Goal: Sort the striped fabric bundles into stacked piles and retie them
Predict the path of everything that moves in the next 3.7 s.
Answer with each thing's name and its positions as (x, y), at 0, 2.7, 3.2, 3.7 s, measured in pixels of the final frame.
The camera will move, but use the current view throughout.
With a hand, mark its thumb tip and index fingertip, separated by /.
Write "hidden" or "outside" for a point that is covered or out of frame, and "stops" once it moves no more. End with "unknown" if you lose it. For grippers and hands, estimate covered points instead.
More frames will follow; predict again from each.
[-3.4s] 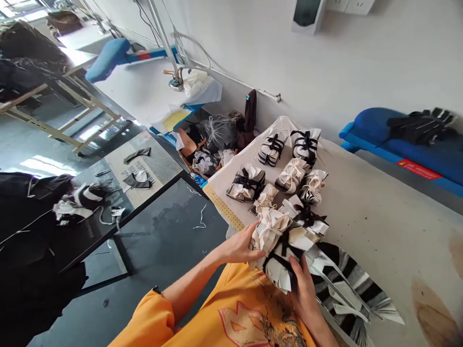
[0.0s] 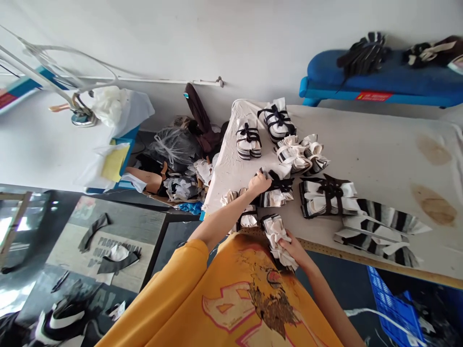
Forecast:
small white-tied fabric bundle: (231, 202) (220, 219) (223, 211) (222, 210)
black-tied striped fabric bundle: (276, 189) (285, 185) stops
small cream fabric bundle: (279, 241) (259, 215) (259, 215) (263, 210)
small white-tied fabric bundle: (292, 155) (225, 182) (232, 183) (238, 179)
left hand: (269, 180)/(263, 175) (224, 202)/(223, 200) (227, 201)/(225, 195) (223, 198)/(217, 190)
right hand: (277, 237)/(276, 230) (237, 186)/(226, 169) (235, 188)/(229, 176) (272, 223)/(269, 219)

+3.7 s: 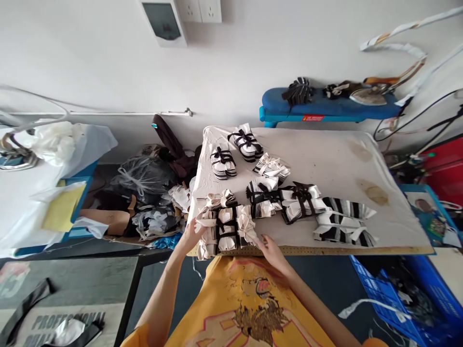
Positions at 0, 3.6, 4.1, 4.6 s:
large white-tied striped fabric bundle: (343, 222) (437, 231) (385, 234) (387, 235)
white fabric tie strip: (342, 222) (406, 230) (365, 233) (367, 233)
left hand: (206, 223)/(199, 215) (397, 230)/(380, 215) unknown
right hand: (259, 238)/(256, 234) (397, 224)/(374, 227) (381, 232)/(374, 233) (382, 232)/(377, 232)

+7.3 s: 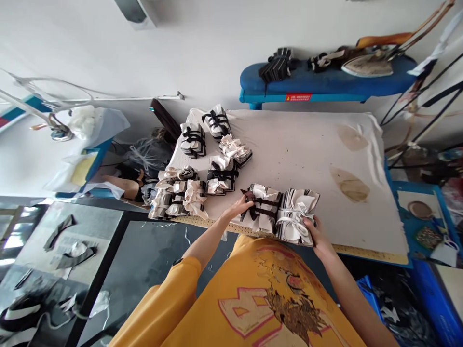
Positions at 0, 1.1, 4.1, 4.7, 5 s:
black-tied striped fabric bundle: (221, 175) (226, 191) (228, 201) stops
small white-tied striped bundle: (235, 149) (235, 149) (218, 169) stops
left hand: (255, 202)/(253, 197) (221, 181)/(223, 186) (214, 164)/(215, 165) (209, 162)/(208, 158) (252, 197)/(256, 192)

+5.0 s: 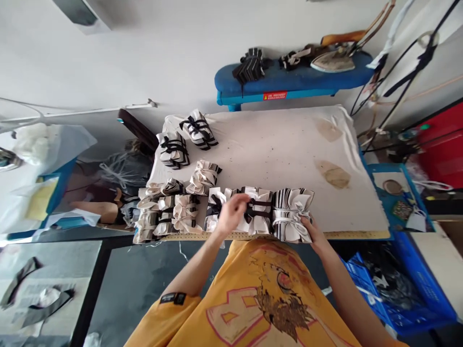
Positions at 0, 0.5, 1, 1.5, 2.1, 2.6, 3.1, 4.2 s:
large white-tied striped fabric bundle: (292, 215) (296, 219) (313, 219) (311, 209) (309, 207) (312, 208) (323, 204) (312, 208)
white fabric tie strip: (293, 216) (298, 219) (317, 231) (314, 210) (317, 211) (322, 209) (330, 203) (322, 208)
left hand: (245, 203)/(249, 196) (281, 209)/(278, 205) (296, 211)/(292, 201) (301, 212)/(296, 202) (321, 212)/(319, 210) (327, 204)/(327, 208) (378, 196)/(350, 206) (331, 198)/(332, 200)
right hand: (301, 216)/(299, 211) (304, 226)/(304, 214) unknown

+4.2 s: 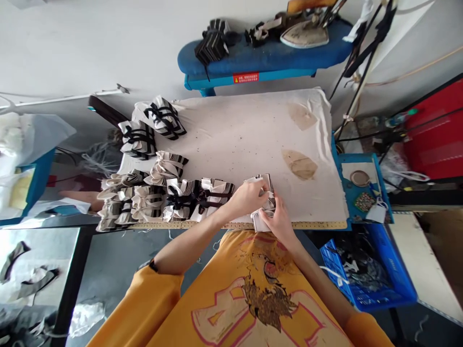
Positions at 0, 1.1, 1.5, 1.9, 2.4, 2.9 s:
white fabric tie strip: (264, 200) (261, 200) (267, 206) (268, 207) (271, 211) (236, 205)
left hand: (266, 192)/(268, 194) (258, 171)/(255, 176) (257, 201)/(259, 202) (257, 209)/(258, 210) (263, 214)/(264, 215) (217, 206)/(215, 204)
right hand: (260, 209)/(272, 191) (265, 217)/(268, 203) (273, 209)/(272, 206) (275, 208)/(283, 212) (277, 212)/(285, 213) (307, 198)/(303, 201)

